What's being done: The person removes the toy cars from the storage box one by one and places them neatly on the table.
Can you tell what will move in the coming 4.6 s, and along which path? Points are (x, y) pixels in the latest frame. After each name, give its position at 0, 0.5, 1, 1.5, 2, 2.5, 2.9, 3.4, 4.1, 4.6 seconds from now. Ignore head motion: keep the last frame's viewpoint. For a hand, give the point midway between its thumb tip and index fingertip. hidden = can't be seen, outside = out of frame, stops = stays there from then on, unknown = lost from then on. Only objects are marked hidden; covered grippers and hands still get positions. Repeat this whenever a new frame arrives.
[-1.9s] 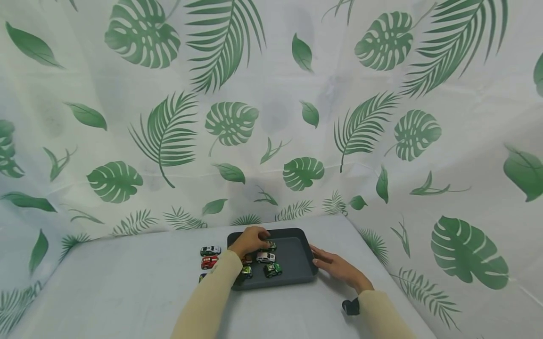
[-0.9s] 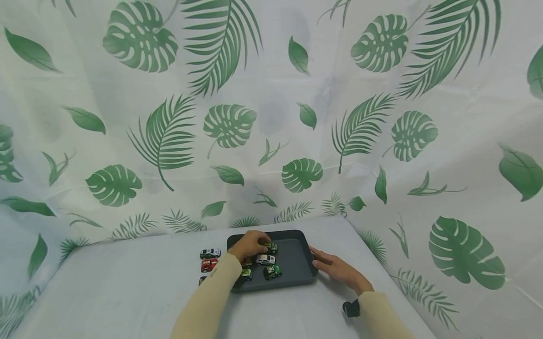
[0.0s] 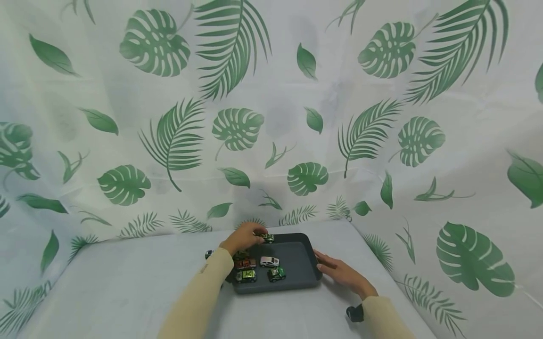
green camouflage toy car: (267, 238) (253, 233) (236, 231) (216, 237) (200, 244) (193, 250) (190, 253) stops
left hand: (275, 237) (262, 232) (245, 230) (227, 237) (211, 243) (204, 249) (201, 252) (202, 254) (203, 247) (213, 231)

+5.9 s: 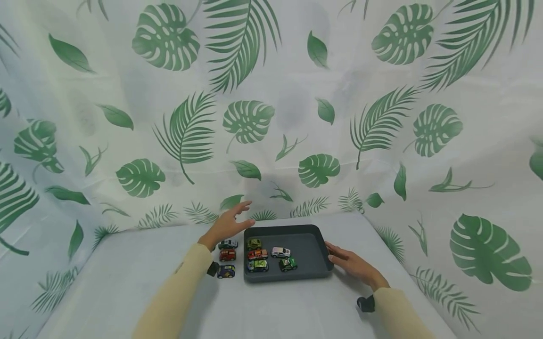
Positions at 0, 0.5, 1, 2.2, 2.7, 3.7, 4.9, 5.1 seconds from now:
white toy car: (281, 252) (281, 252) (281, 252) (281, 252) (281, 252) (283, 251) (279, 244) (277, 242)
left hand: (262, 211) (273, 210) (286, 211) (299, 230) (299, 237) (295, 246) (291, 243) (288, 241)

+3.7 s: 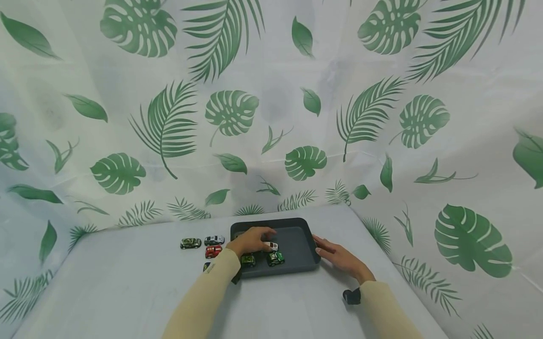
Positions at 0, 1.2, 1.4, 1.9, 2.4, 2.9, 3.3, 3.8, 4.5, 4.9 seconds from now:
white toy car: (271, 247) (267, 239) (264, 237) (253, 231) (233, 229) (213, 236) (198, 241) (190, 248) (188, 254) (187, 256)
left hand: (283, 241) (278, 238) (275, 236) (264, 231) (246, 228) (224, 234) (211, 239) (203, 247) (201, 252) (202, 253)

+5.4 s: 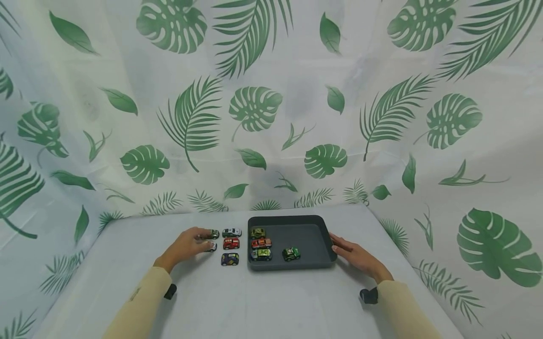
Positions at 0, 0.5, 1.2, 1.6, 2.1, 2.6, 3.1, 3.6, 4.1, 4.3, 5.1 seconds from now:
left hand: (222, 239) (222, 217) (236, 206) (250, 202) (272, 198) (290, 197) (305, 209) (308, 226) (308, 240) (307, 246) (304, 253)

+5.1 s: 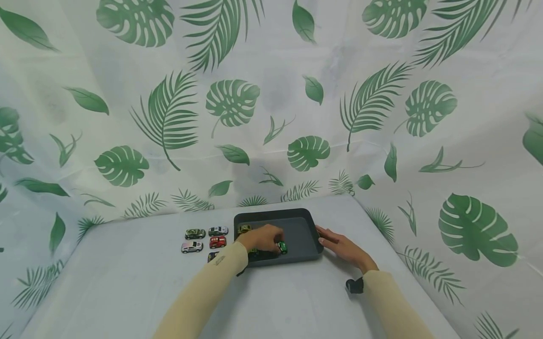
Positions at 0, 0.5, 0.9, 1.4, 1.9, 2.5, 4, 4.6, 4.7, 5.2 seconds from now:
bright green toy car: (280, 248) (277, 244) (273, 240) (253, 235) (232, 236) (202, 243) (188, 259) stops
left hand: (291, 248) (289, 243) (284, 240) (265, 235) (244, 236) (216, 243) (205, 258) (201, 223) (201, 218) (219, 203)

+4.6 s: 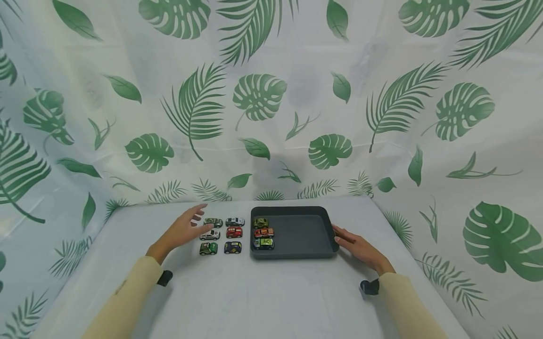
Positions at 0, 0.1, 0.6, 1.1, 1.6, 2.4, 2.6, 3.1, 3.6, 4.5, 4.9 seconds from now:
left hand: (220, 214) (221, 209) (239, 195) (256, 189) (274, 186) (287, 206) (286, 208) (285, 216) (281, 220) (277, 223) (280, 217)

